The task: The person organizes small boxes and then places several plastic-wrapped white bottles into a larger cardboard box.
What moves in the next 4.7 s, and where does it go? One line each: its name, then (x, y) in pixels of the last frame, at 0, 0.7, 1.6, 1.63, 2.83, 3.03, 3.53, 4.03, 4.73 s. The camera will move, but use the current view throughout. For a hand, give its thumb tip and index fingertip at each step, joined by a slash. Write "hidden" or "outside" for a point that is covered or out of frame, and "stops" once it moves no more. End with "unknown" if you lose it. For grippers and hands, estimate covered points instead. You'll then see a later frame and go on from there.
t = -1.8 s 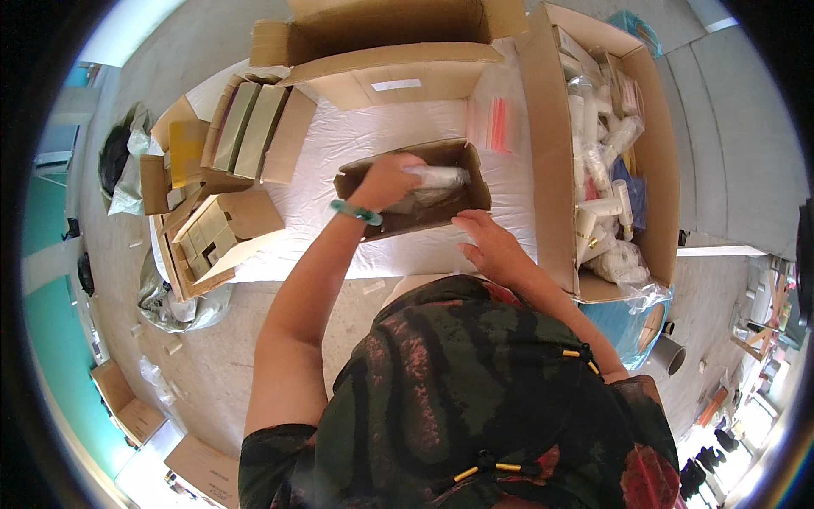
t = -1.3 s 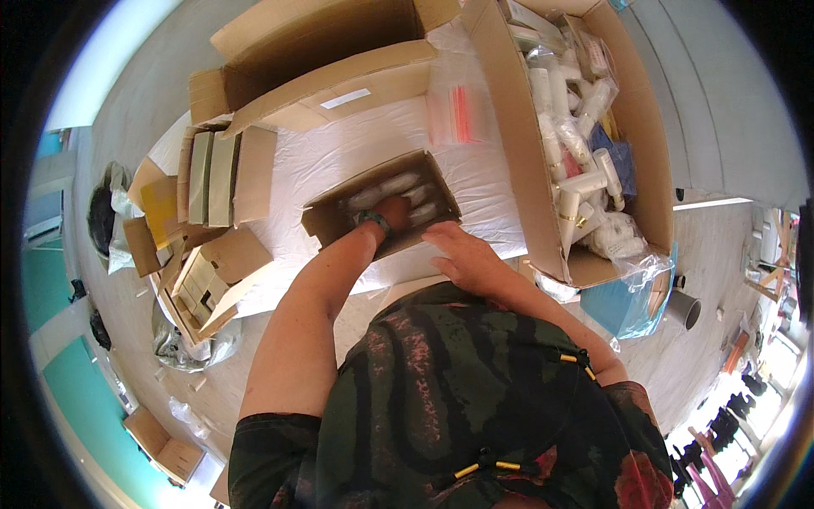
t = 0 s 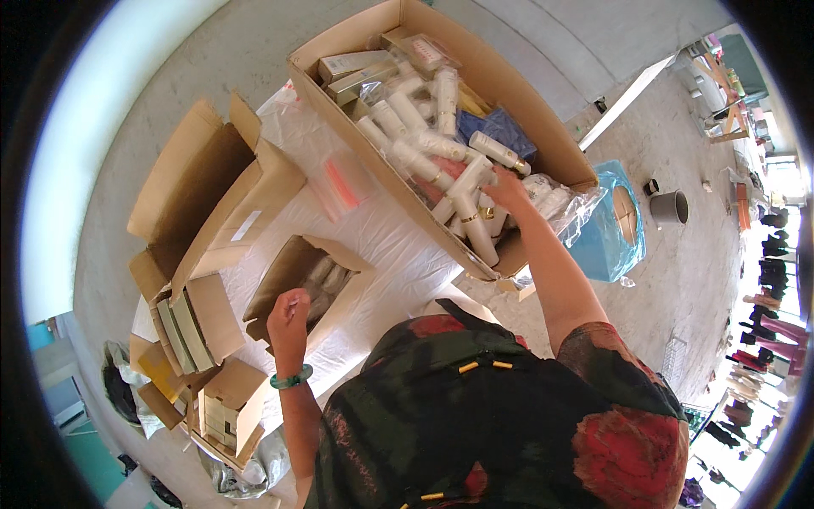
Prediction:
plastic-wrapped white bottle: hidden hidden (486, 150) (478, 153) (278, 323) (267, 330) (264, 338) (248, 356) (273, 362)
left hand: (305, 299)/(303, 294) (316, 293)/(315, 289) (332, 288)/(333, 284) (339, 283)/(340, 278) (282, 332)/(284, 303) (258, 342)/(269, 310) (246, 355)/(252, 326) (251, 360)/(245, 338) (258, 364)/(261, 349)
right hand: (481, 186)/(492, 169) (495, 177)/(500, 174) (505, 149)/(478, 141) (496, 154)/(466, 145) (317, 297)/(319, 297) (304, 290)/(306, 295) (293, 301)/(296, 303) (268, 362)/(251, 344) (295, 358)/(264, 353)

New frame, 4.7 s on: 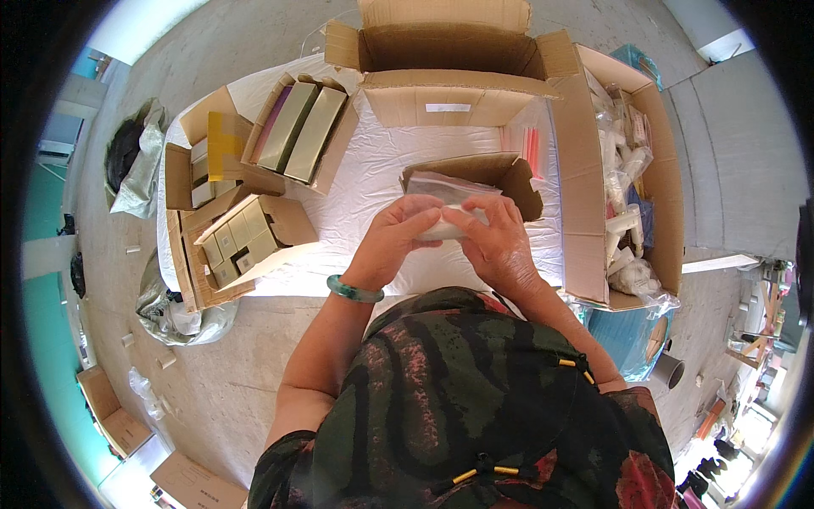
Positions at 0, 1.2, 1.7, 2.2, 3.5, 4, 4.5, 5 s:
plastic-wrapped white bottle: (445, 225) (462, 218) (466, 182) (436, 209) hidden hidden hidden hidden
left hand: (432, 214)/(438, 205) (448, 224)/(447, 201) (448, 183)/(448, 168) (424, 210)/(422, 208) (433, 241)/(428, 242) (449, 238)/(443, 235) (457, 167)/(454, 167) (524, 214)/(521, 210)
right hand: (467, 239)/(453, 210) (485, 215)/(484, 211) (514, 187)/(510, 170) (496, 248)/(481, 236) (496, 257)/(483, 249) (494, 255)/(484, 248) (628, 194)/(627, 186) (619, 168)/(619, 162)

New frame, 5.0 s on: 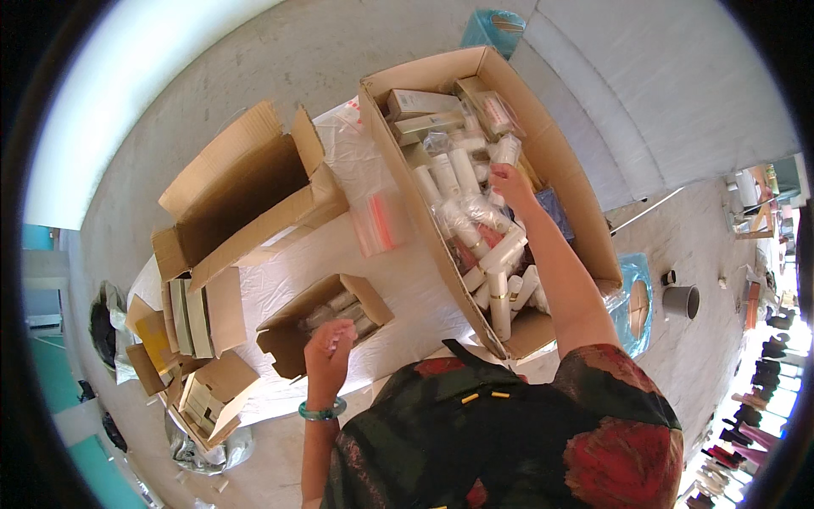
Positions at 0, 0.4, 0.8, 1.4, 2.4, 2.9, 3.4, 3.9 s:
plastic-wrapped white bottle: hidden hidden hidden (481, 149) (368, 327) (332, 347) (326, 342) (320, 341)
left hand: (350, 333)/(350, 327) (368, 350)/(369, 346) (374, 344)/(375, 341) (374, 341)/(374, 337) (355, 322)/(364, 302) (327, 351)/(330, 310) (289, 326)/(318, 314) (298, 332)/(307, 312)
right hand: (489, 177)/(489, 168) (447, 177)/(458, 162) (468, 154)/(469, 139) (483, 160)/(491, 150) (389, 304)/(381, 285) (359, 325)/(361, 320) (363, 320)/(366, 316) (348, 339)/(341, 320)

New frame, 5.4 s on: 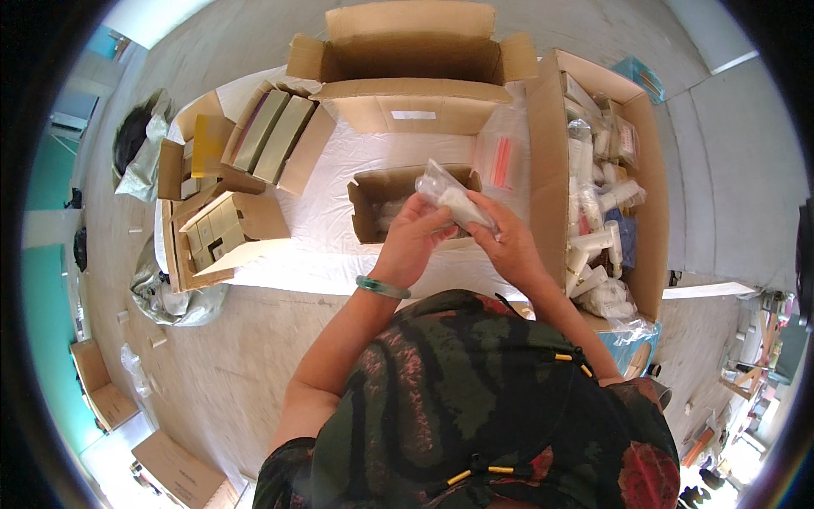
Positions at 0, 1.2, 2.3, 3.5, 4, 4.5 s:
plastic-wrapped white bottle: (460, 207) (409, 199) (408, 205) (400, 203) (409, 202) hidden
left hand: (441, 209)/(444, 188) (400, 196)/(398, 192) (399, 205)/(403, 198) (403, 225)/(411, 209) (396, 203)/(404, 192) (434, 203)/(440, 190)
right hand: (472, 230)/(471, 201) (506, 211)/(503, 185) (466, 256)/(461, 236) (463, 261)/(459, 237) (509, 243)/(509, 221) (605, 229)/(610, 221)

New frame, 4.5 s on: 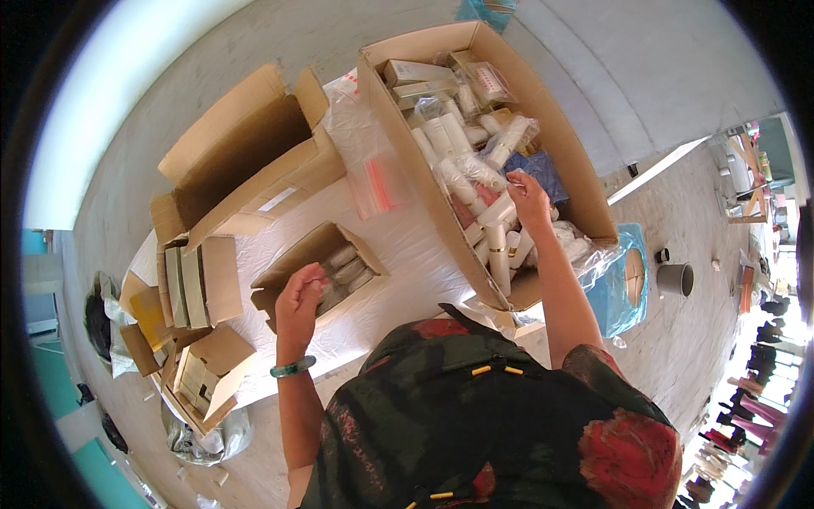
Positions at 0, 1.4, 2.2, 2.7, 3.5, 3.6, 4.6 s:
plastic-wrapped white bottle: hidden hidden (441, 158) (353, 254) (341, 292) (340, 290) (337, 287)
left hand: (316, 283)/(316, 266) (383, 301)/(385, 292) (401, 244)/(404, 229) (358, 266)/(358, 236) (342, 284)/(330, 264) (341, 284)/(329, 264) (321, 287)/(315, 270)
right hand: (508, 187)/(509, 175) (468, 145)/(458, 129) (480, 164)/(477, 154) (398, 248)/(384, 213) (354, 284)/(348, 275) (353, 286)/(346, 276) (362, 294)/(339, 283)

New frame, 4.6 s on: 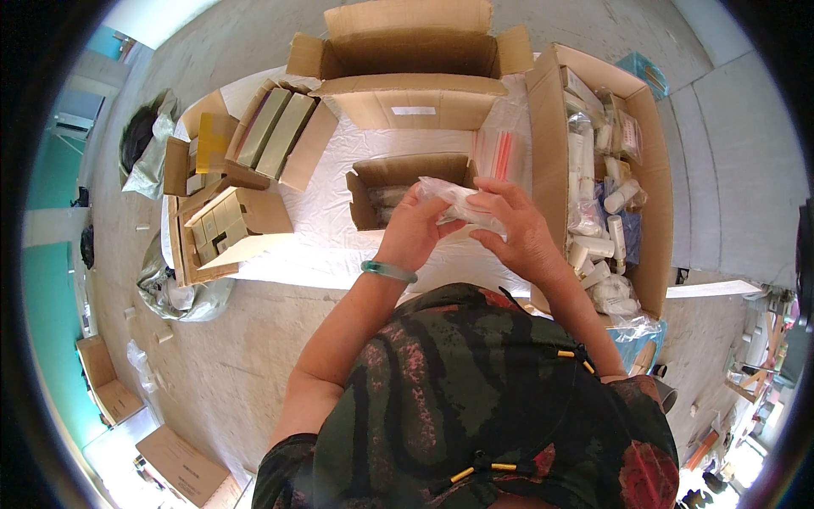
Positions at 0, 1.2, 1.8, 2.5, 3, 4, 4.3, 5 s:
plastic-wrapped white bottle: (464, 207) (454, 231) (411, 199) (405, 209) hidden hidden hidden hidden
left hand: (445, 199)/(446, 183) (452, 244)/(457, 214) (400, 201)/(403, 197) (392, 207)/(391, 207) (394, 193)/(391, 184) (442, 241)/(441, 232) (446, 250)/(444, 243) (452, 248)/(451, 240)
right hand: (486, 227)/(477, 204) (468, 214)/(467, 212) (493, 224)/(491, 211) (509, 234)/(509, 221) (567, 217)/(567, 208) (604, 174)/(613, 160) (601, 174)/(602, 165) (591, 179)/(590, 178)

